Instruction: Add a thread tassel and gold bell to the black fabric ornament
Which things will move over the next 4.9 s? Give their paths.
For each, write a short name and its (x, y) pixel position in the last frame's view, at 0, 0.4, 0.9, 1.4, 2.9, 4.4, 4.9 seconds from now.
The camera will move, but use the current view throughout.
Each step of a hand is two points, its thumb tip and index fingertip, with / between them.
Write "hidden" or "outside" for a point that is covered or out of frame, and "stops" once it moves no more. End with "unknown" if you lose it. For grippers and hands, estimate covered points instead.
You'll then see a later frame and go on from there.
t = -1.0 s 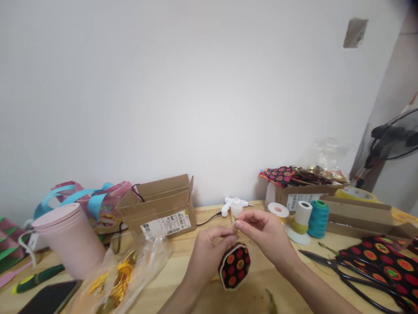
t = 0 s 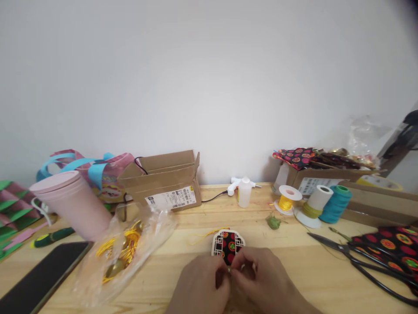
left hand: (221, 273)/(228, 284) (215, 261)/(221, 265) (215, 261)/(222, 268) (216, 262)/(221, 268) (219, 257)/(220, 275) (220, 259)/(225, 262) (220, 256)/(226, 256)
right hand: (237, 270)/(232, 273) (230, 257)/(225, 261) (224, 262)/(221, 267) (223, 261)/(220, 266) (220, 260)/(219, 264) (230, 249)/(224, 254) (232, 244)/(226, 249)

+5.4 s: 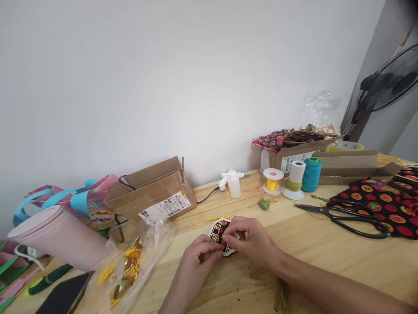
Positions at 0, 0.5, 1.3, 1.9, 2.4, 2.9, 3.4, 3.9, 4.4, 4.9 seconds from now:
black patterned fabric ornament: (223, 236) (224, 237) (225, 238) (228, 237) (243, 271) (242, 269) (241, 264) (239, 267) (239, 261) (239, 262)
left hand: (222, 251)/(228, 252) (220, 254)/(224, 246) (223, 255)/(226, 248) (232, 254)/(235, 246) (244, 236)/(245, 241) (238, 236)/(241, 240) (238, 234)/(242, 237) (236, 231)/(240, 238) (236, 229)/(241, 237) (235, 229)/(241, 233)
right hand: (226, 237)/(222, 244) (227, 232)/(224, 239) (228, 231)/(225, 239) (223, 230)/(219, 238) (231, 194)/(230, 200) (232, 199)/(231, 205) (234, 198)/(233, 203) (233, 199)/(232, 204) (236, 196)/(235, 203) (236, 195)/(235, 200)

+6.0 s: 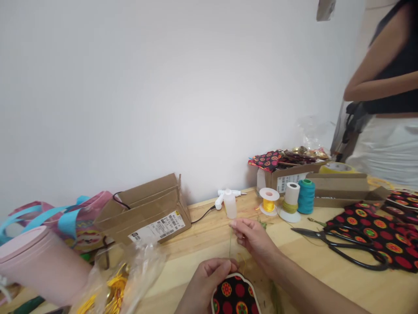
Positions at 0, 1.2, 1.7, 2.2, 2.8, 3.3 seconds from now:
black patterned fabric ornament: (235, 297) (227, 290) (235, 284) (242, 278) (231, 290) (232, 291)
thin green thread strand: (231, 244) (219, 252) (223, 258) (235, 247) (225, 257) (228, 257)
left hand: (230, 261)/(235, 270) (221, 249)/(229, 263) (236, 257)/(247, 277) (235, 264)/(235, 261) (230, 263)/(232, 268) (228, 260)/(231, 263)
right hand: (231, 221)/(239, 233) (262, 244)/(257, 245) (224, 256)/(232, 272) (235, 259)/(238, 265) (233, 272)/(229, 282) (230, 262)/(231, 284)

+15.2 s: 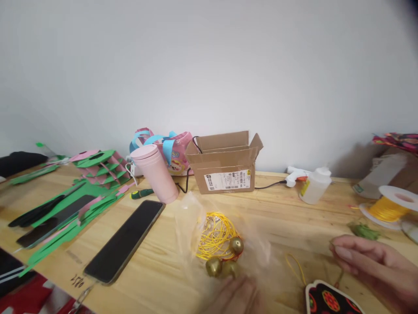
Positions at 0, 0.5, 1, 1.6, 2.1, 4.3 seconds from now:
thin green thread strand: (340, 272) (321, 250) stops
clear plastic bag with yellow cords: hidden hidden (220, 244) (229, 253) (229, 252) (229, 248)
gold bell: (214, 266) (214, 266) (214, 270) (214, 275) (214, 277) (207, 270)
gold bell: (231, 270) (231, 270) (231, 270) (231, 270) (231, 270) (245, 275)

